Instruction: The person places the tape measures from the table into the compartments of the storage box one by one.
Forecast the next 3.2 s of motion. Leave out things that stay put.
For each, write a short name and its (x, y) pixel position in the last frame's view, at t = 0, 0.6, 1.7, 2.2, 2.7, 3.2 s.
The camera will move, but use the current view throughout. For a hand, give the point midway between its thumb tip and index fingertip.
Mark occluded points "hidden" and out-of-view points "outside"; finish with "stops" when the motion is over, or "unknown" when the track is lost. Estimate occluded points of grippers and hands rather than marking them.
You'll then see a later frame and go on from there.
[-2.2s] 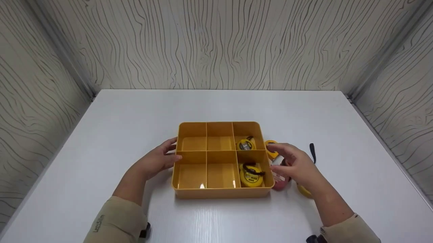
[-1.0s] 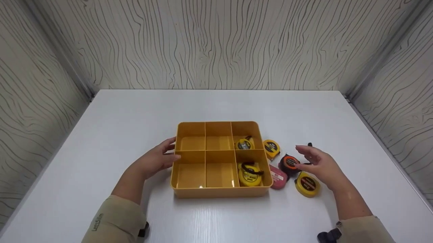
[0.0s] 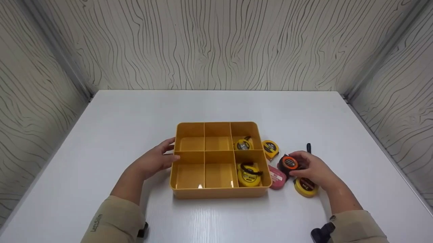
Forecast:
black and orange tape measure: (288, 164) (289, 161) (297, 136) (297, 123) (290, 114) (274, 106)
right hand: (293, 169) (294, 166) (301, 142) (302, 128) (295, 119) (279, 112)

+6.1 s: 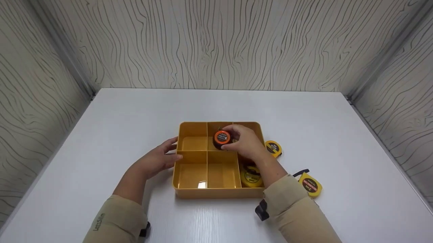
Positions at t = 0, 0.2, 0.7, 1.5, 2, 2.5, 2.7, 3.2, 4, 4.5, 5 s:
yellow tape measure with black and red label: (311, 186) (311, 186) (311, 186) (311, 186) (311, 186) (311, 186) (311, 186) (311, 186) (311, 186) (311, 187) (305, 178)
right hand: (227, 145) (227, 145) (229, 143) (235, 136) (257, 133) (283, 137) (291, 141) (308, 157) (314, 182) (314, 188) (311, 182)

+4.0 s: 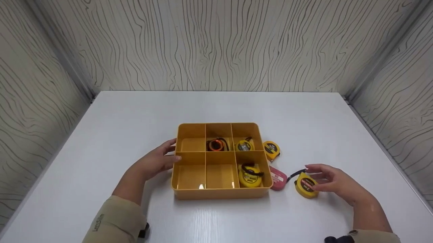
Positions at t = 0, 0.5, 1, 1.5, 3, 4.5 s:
yellow tape measure with black and red label: (307, 186) (308, 186) (302, 177) (300, 174) (298, 165) (280, 136)
right hand: (312, 181) (312, 187) (309, 182) (303, 179) (304, 171) (287, 144)

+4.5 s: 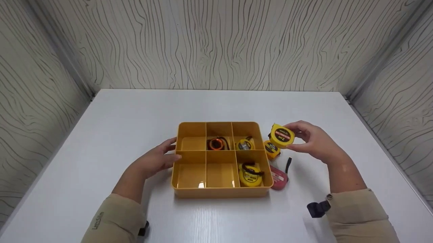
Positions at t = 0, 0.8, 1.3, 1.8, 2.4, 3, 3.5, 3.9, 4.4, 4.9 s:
yellow tape measure with black and red label: (281, 136) (252, 140) (237, 146) (229, 154) (224, 180) stops
right hand: (288, 143) (258, 147) (244, 154) (239, 160) (237, 165) (254, 156) (272, 154) (285, 157) (290, 165) (286, 171)

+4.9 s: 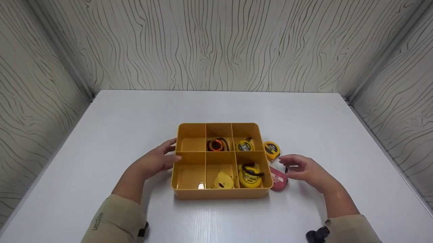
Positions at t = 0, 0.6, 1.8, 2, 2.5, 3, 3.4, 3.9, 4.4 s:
pink tape measure: (279, 180) (278, 179) (278, 173) (279, 169) (280, 160) (281, 148) (276, 136) (258, 122) (233, 117)
right hand: (286, 172) (278, 179) (279, 179) (281, 176) (284, 167) (285, 154) (281, 143) (263, 129) (238, 124)

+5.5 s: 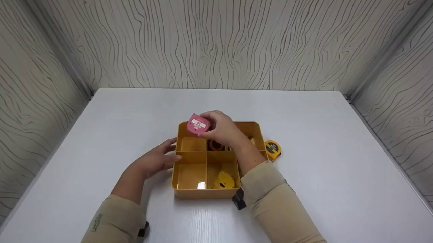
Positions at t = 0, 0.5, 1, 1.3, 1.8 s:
pink tape measure: (198, 125) (195, 131) (193, 146) stops

